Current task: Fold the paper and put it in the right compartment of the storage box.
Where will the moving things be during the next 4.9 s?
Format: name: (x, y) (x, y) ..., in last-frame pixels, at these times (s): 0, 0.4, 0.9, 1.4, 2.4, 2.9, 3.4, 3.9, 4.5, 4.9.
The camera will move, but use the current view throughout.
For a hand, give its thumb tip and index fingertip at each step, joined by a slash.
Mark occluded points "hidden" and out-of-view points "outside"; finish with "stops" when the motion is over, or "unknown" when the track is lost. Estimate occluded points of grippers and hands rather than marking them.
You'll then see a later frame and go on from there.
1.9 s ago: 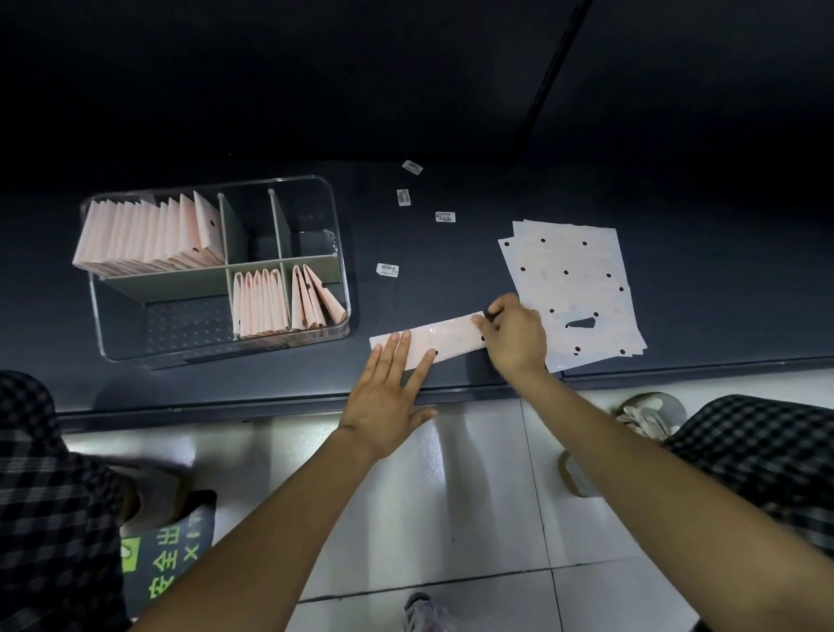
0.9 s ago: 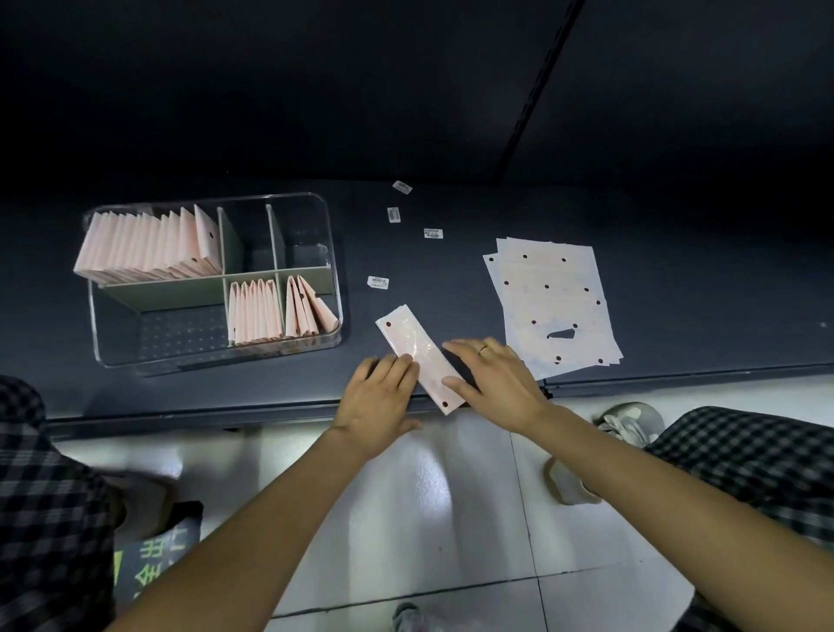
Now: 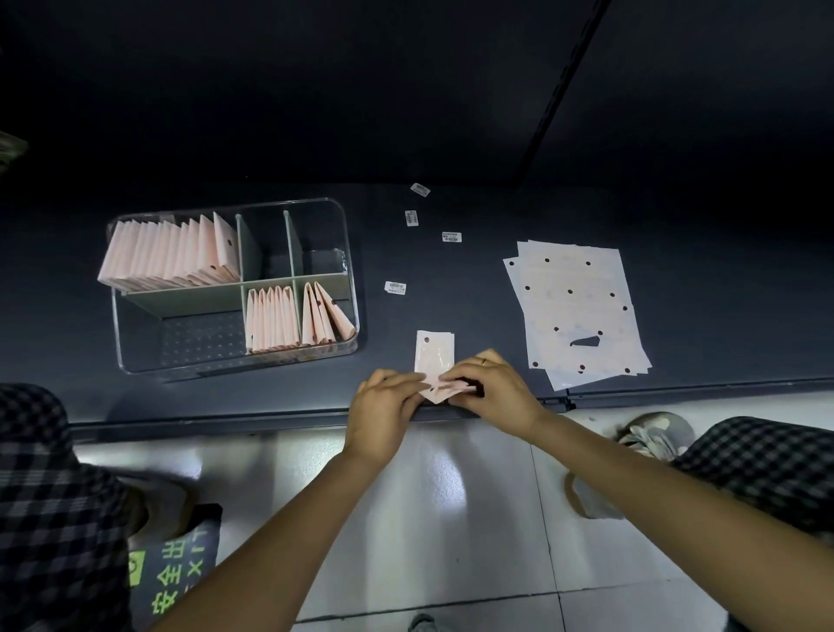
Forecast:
pink dotted paper bag: (437, 366) (440, 356) (437, 364) (439, 351) (433, 337) (405, 317) (366, 299) (324, 299) hidden hidden
left hand: (420, 393)/(426, 383) (413, 373)/(412, 376) (415, 368)/(411, 385) (428, 353)/(425, 352) (431, 341)/(435, 342) (412, 348)/(413, 332) (362, 337)/(358, 313) (319, 327)/(326, 324) (331, 333)/(335, 316) (403, 339)/(409, 334)
right hand: (447, 398)/(440, 378) (447, 374)/(451, 383) (448, 377)/(450, 388) (452, 338)/(447, 348) (462, 310)/(456, 307) (391, 327)/(387, 339) (384, 286)/(380, 289) (333, 289)/(338, 276) (389, 306)/(382, 286) (542, 360)/(544, 349)

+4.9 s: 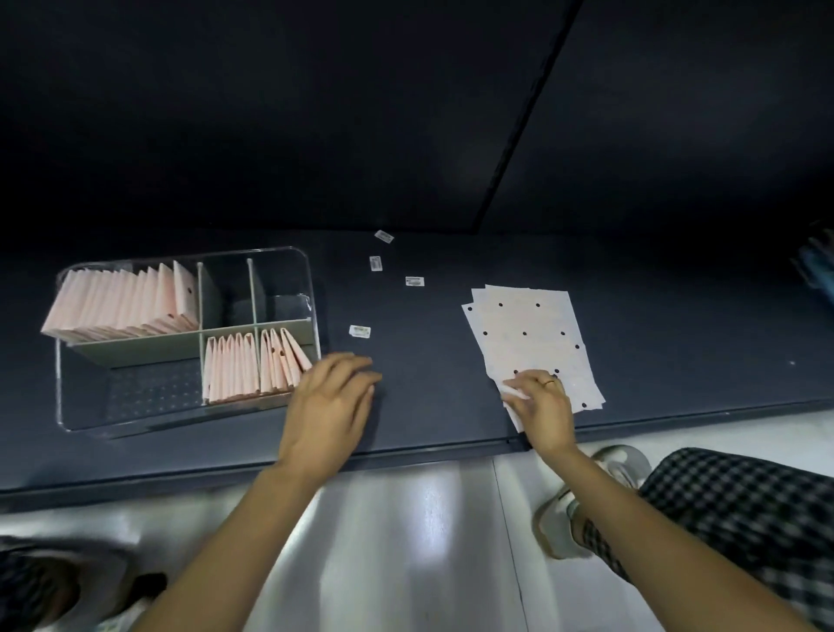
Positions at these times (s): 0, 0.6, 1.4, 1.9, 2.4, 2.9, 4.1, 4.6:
pink dotted paper bag: (532, 349) (438, 384) (423, 386) (422, 387) (422, 381) (422, 380) (410, 408) (408, 391)
left hand: (367, 385)/(374, 380) (410, 426)/(396, 439) (429, 449)/(423, 399) (429, 472)/(418, 408) (397, 416)/(394, 390) (377, 385)/(370, 360) (380, 458)/(414, 426) (388, 407)/(384, 411)
right hand: (505, 399)/(506, 388) (417, 411)/(423, 425) (461, 358)/(483, 366) (456, 430)/(458, 414) (471, 395)/(461, 393) (468, 381)/(474, 381) (436, 448)/(415, 410) (420, 398)/(427, 407)

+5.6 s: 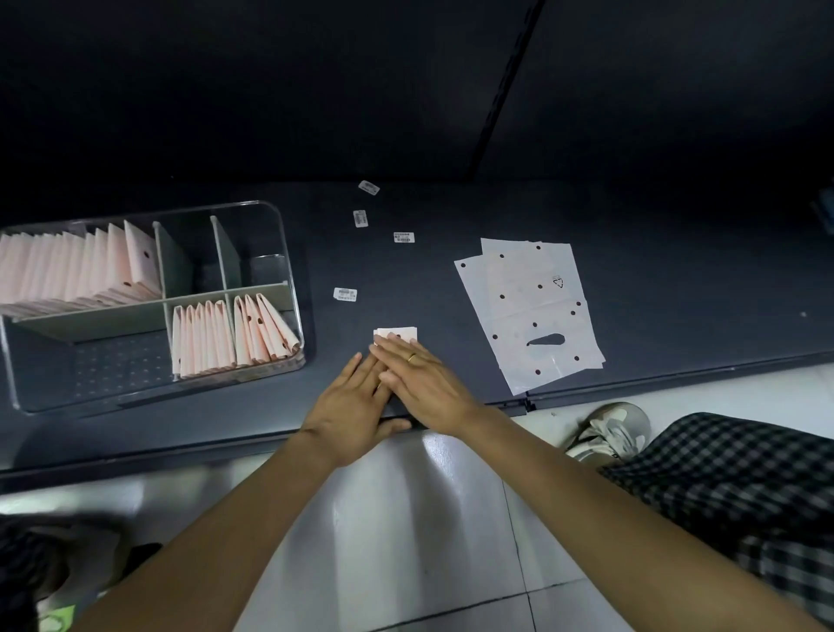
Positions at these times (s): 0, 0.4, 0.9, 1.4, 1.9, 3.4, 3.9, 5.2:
pink dotted paper bag: (395, 343) (395, 368) (387, 394) (366, 376) (317, 299) hidden hidden hidden
pink dotted paper bag: (538, 308) (538, 308) (538, 308) (538, 308) (538, 308) (538, 308) (537, 306) (406, 356)
left hand: (412, 417)/(402, 354) (408, 433)/(410, 373) (377, 404)/(357, 369) (352, 354)/(357, 351) (288, 318)/(284, 320) (277, 371)/(267, 339) (375, 429)/(379, 393) (366, 365)/(344, 334)
right hand: (385, 367)/(374, 339) (404, 348)/(399, 321) (403, 386)/(409, 383) (381, 369)/(380, 366) (350, 300)/(338, 307) (395, 340)/(386, 322) (511, 372)/(512, 369) (439, 330)/(461, 341)

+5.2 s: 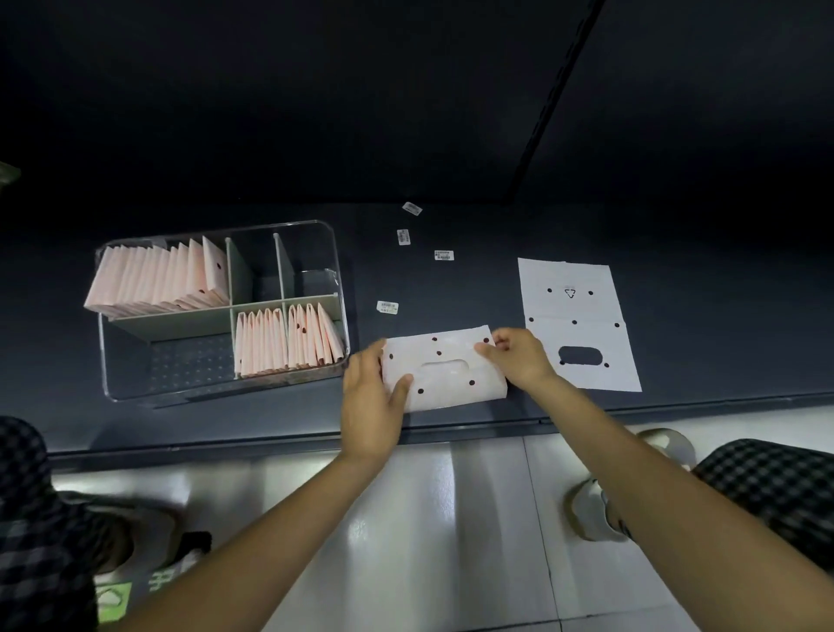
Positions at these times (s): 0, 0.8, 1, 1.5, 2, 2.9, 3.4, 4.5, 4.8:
pink dotted paper bag: (443, 369) (438, 366) (438, 370) (438, 369) (444, 384) (444, 381) (446, 383) (417, 396) (421, 393)
left hand: (406, 374)/(386, 344) (437, 455)/(418, 388) (437, 457)/(417, 388) (424, 424)/(412, 375) (395, 395)/(398, 393) (444, 429)/(428, 367) (444, 432)/(429, 363) (407, 426)/(409, 417) (405, 414)/(397, 403)
right hand: (476, 345)/(497, 356) (418, 444)/(420, 398) (460, 440)/(462, 387) (481, 399)/(484, 396) (479, 414)/(481, 395) (444, 391)/(452, 355) (481, 423)/(485, 378) (432, 437)/(427, 413) (429, 407)/(445, 425)

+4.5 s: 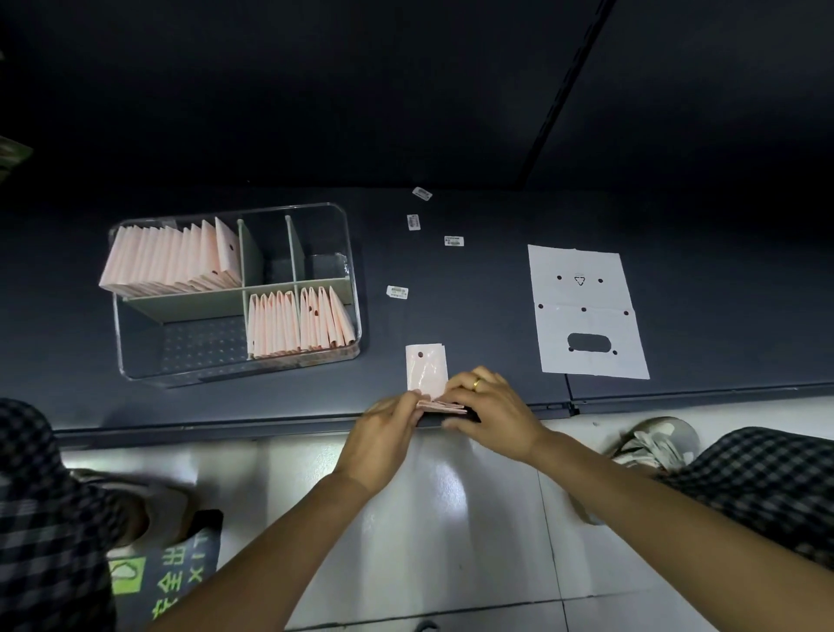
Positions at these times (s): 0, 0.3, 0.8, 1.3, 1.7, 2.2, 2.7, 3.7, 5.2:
pink dotted paper bag: (427, 379) (431, 376) (427, 372) (426, 373) (422, 395) (418, 366) (373, 332) (342, 300) hidden
left hand: (417, 408)/(419, 400) (414, 397)/(408, 386) (439, 425)/(425, 367) (440, 434)/(423, 368) (415, 445)/(415, 408) (406, 375)/(399, 378) (389, 367)/(373, 353) (331, 368)/(321, 345) (426, 414)/(426, 366)
right hand: (441, 420)/(436, 397) (439, 391)/(454, 408) (436, 381)/(454, 405) (422, 399)/(429, 350) (435, 428)/(437, 412) (446, 343)/(441, 343) (392, 331)/(382, 353) (357, 287)/(364, 302) (550, 368)/(549, 362)

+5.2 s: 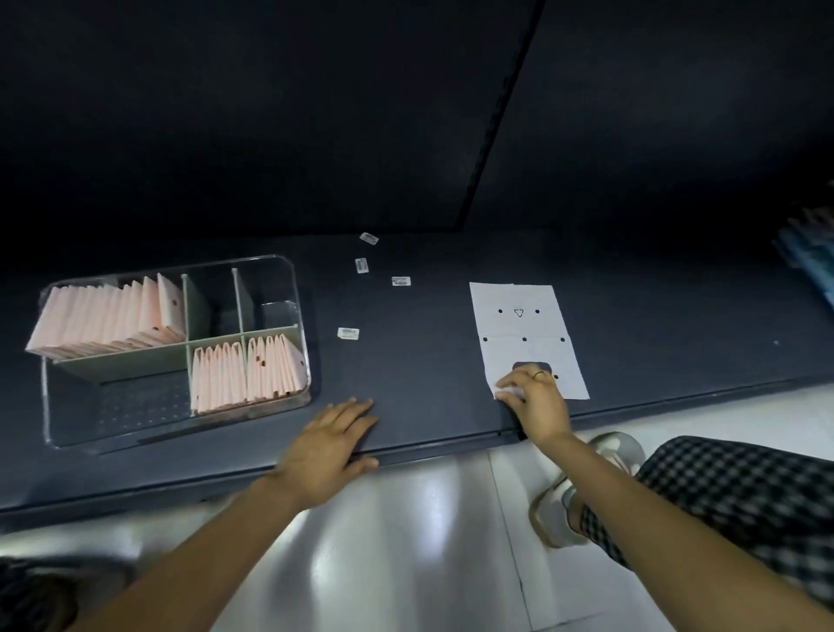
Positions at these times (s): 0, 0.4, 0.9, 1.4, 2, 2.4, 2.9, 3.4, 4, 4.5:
pink dotted paper bag: (525, 339) (477, 369) (427, 399) (421, 395) (419, 396) (418, 392) (417, 396) (420, 408) (418, 395) (420, 387)
left hand: (382, 453)/(380, 404) (411, 445)/(412, 388) (387, 407)/(385, 420) (388, 412)/(386, 385) (413, 486)/(403, 421) (414, 485)/(405, 421) (406, 471)/(412, 417) (388, 466)/(383, 431) (384, 422)/(385, 412) (410, 420)/(402, 378)
right hand: (499, 396)/(498, 390) (447, 408)/(450, 411) (450, 366)/(446, 378) (445, 358)/(447, 363) (443, 354)/(447, 351) (411, 466)/(415, 421) (446, 430)/(443, 392) (458, 456)/(448, 409) (458, 409)/(450, 398) (450, 377)/(463, 380)

